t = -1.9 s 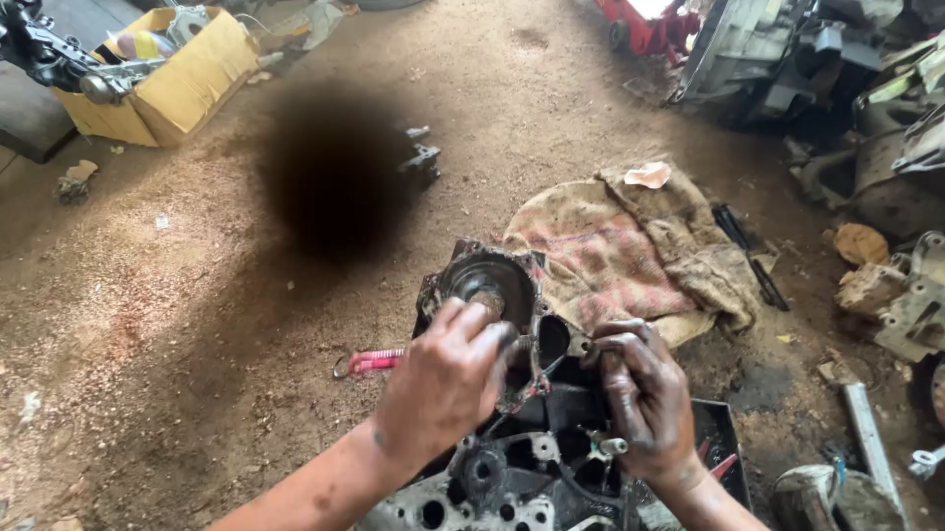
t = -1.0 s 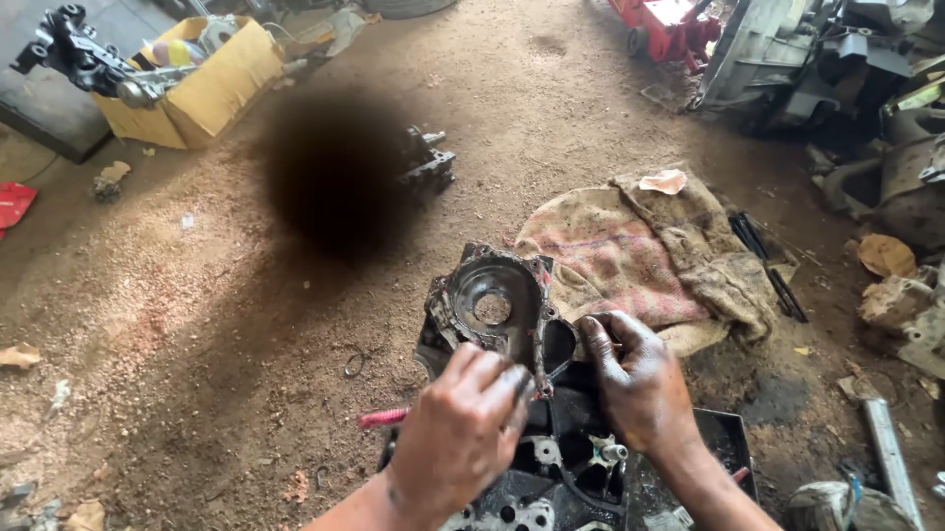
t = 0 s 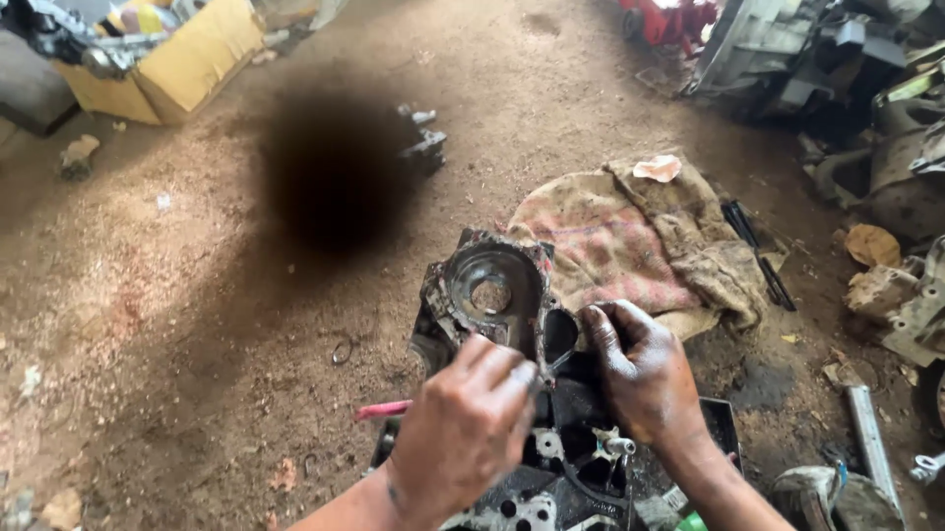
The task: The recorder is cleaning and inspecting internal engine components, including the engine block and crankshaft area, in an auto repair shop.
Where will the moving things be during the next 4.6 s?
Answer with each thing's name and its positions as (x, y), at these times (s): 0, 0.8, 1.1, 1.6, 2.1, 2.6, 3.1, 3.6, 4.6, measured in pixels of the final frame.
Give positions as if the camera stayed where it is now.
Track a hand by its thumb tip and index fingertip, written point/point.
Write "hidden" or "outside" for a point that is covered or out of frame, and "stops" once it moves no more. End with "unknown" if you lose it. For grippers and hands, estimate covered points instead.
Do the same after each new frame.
pink utility knife: (396, 409) (415, 344) (420, 354) (420, 343) (440, 344) (412, 334) (386, 381) (375, 407) (370, 370)
dark metal engine timing cover: (529, 410) (529, 413) (529, 423) (537, 421) (543, 429) (521, 416) (521, 413) stops
left hand: (526, 397)/(527, 378) (526, 366)/(544, 357) (539, 374)/(541, 367) (527, 382)/(535, 380) (556, 404)/(555, 384) (509, 364)/(532, 354) (497, 392)/(518, 387) (506, 410)/(511, 373) (474, 392)/(499, 389)

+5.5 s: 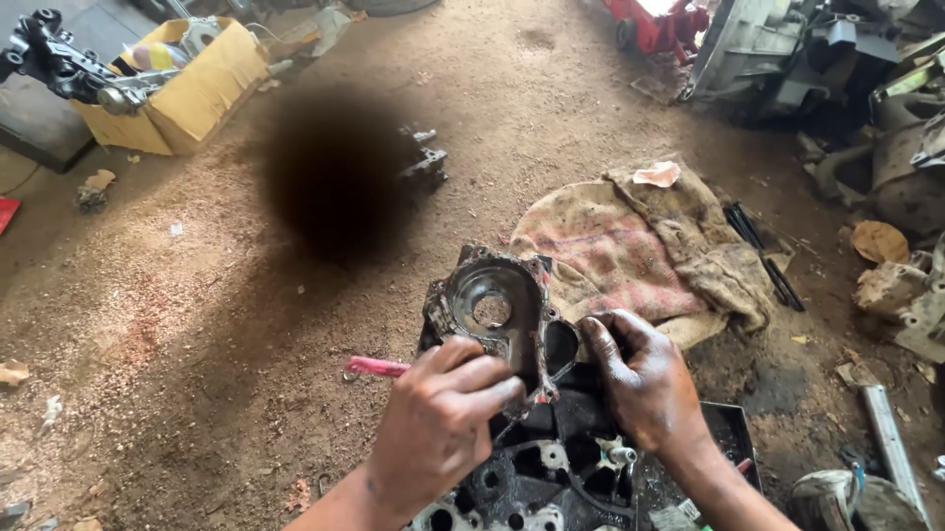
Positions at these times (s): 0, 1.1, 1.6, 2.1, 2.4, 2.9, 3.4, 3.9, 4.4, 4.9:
pink utility knife: (391, 369) (374, 378) (361, 408) (343, 447) (334, 445) (327, 448) (331, 451) (333, 446) (343, 433) (330, 420)
left hand: (486, 394)/(516, 387) (475, 401)/(506, 396) (464, 410)/(497, 399) (478, 415)/(488, 390) (466, 410)/(465, 387) (467, 420)/(470, 398) (469, 433)/(474, 399) (470, 409)/(463, 392) (481, 410)/(481, 383) (463, 392)/(465, 372)

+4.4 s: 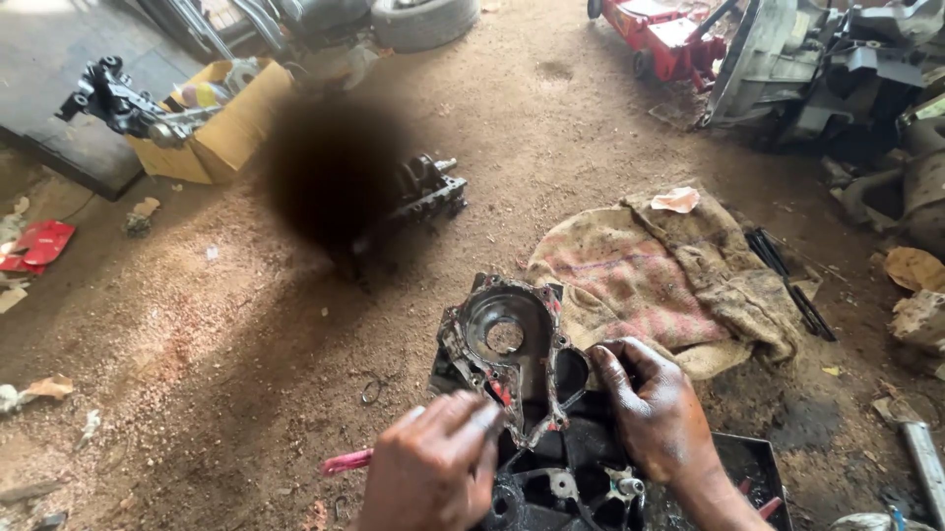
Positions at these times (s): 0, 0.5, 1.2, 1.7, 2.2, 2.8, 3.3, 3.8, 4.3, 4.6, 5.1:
pink utility knife: (357, 460) (345, 447) (352, 436) (350, 432) (362, 396) (370, 430) (363, 409) (330, 416) (335, 416) (338, 420) (367, 437)
left hand: (493, 440)/(493, 413) (476, 421)/(477, 401) (480, 398)/(475, 389) (476, 400)/(477, 385) (484, 378)/(488, 369) (501, 419)/(509, 395) (488, 385)/(494, 376) (431, 357)/(433, 339) (433, 356)/(449, 338) (436, 366)/(455, 345) (484, 412)/(500, 388)

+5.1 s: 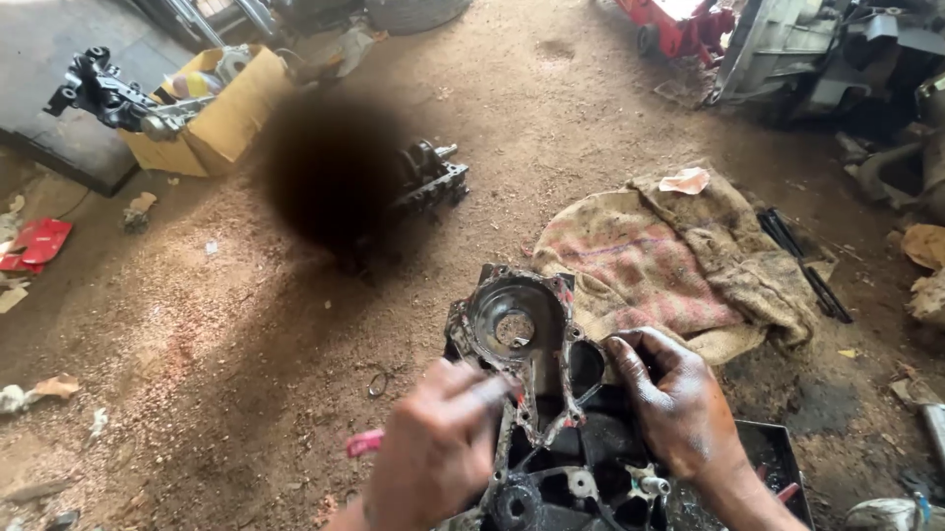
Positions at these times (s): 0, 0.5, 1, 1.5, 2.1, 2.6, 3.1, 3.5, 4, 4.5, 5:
pink utility knife: (371, 440) (382, 451) (362, 450) (345, 443) (357, 458) (348, 455) (355, 448) (349, 449) (352, 447) (367, 451) (364, 454)
left hand: (492, 409)/(508, 384) (502, 438)/(524, 412) (485, 424)/(506, 411) (479, 399)/(482, 382) (496, 419)/(499, 394) (489, 423)/(488, 399) (483, 415)/(493, 396) (477, 416)/(486, 389) (479, 423)/(496, 386) (503, 438)/(509, 408) (504, 439)/(509, 404)

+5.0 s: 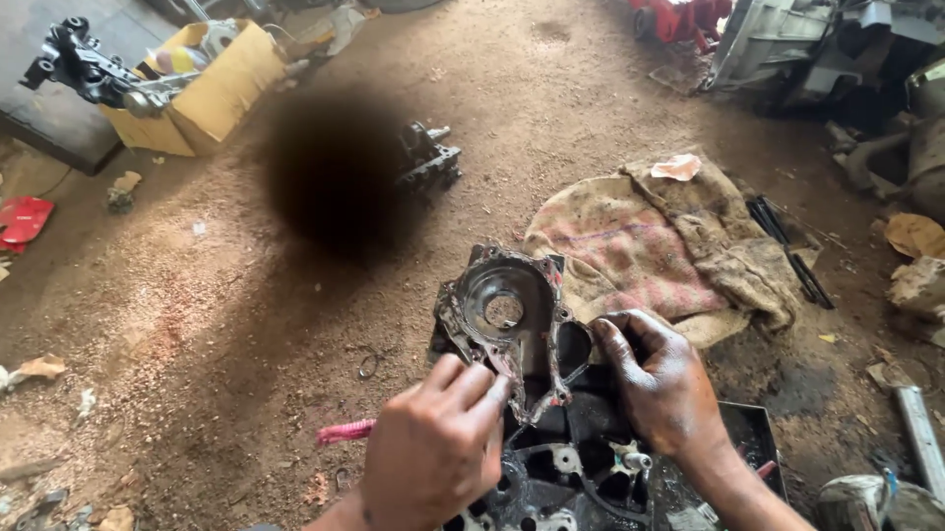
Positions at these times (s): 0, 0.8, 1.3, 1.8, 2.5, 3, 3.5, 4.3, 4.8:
pink utility knife: (359, 429) (346, 410) (352, 419) (351, 405) (373, 430) (358, 436) (356, 446) (336, 421) (347, 429)
left hand: (497, 417)/(503, 383) (470, 380)/(478, 362) (478, 375)/(481, 355) (466, 359)/(474, 347) (500, 380)/(498, 355) (476, 381)/(484, 355) (481, 398)/(491, 373) (466, 382)/(472, 362) (469, 401)/(484, 380)

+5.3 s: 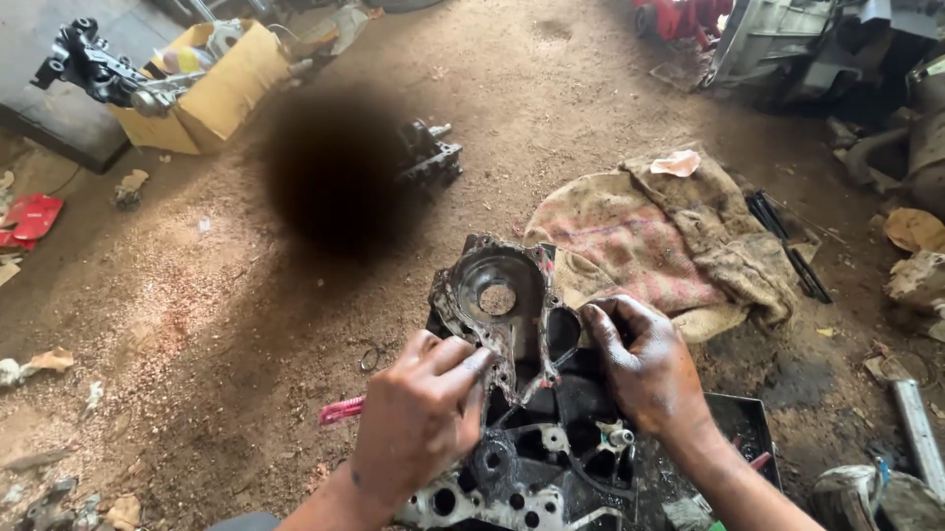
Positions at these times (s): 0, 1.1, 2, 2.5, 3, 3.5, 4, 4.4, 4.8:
pink utility knife: (351, 407) (356, 451) (387, 358) (356, 401) (591, 448) hidden hidden hidden hidden
dark metal engine timing cover: (523, 407) (521, 412) (516, 405) (512, 413) (539, 460) (505, 394) (512, 383) (524, 369) (518, 373)
left hand: (481, 377)/(487, 358) (490, 427)/(500, 405) (487, 390)/(522, 388) (459, 398)/(495, 415) (584, 307)/(563, 224) (437, 241)/(450, 225) (456, 280)/(466, 300) (461, 278)/(472, 308) (455, 275)/(464, 300)
right hand: (589, 315)/(587, 318) (589, 315)/(588, 316) (582, 311)/(582, 321) (581, 313)/(582, 310) (589, 380)/(573, 367) (609, 341)/(602, 326) (512, 275)/(530, 263) (477, 246)/(496, 225) (474, 250)/(487, 234)

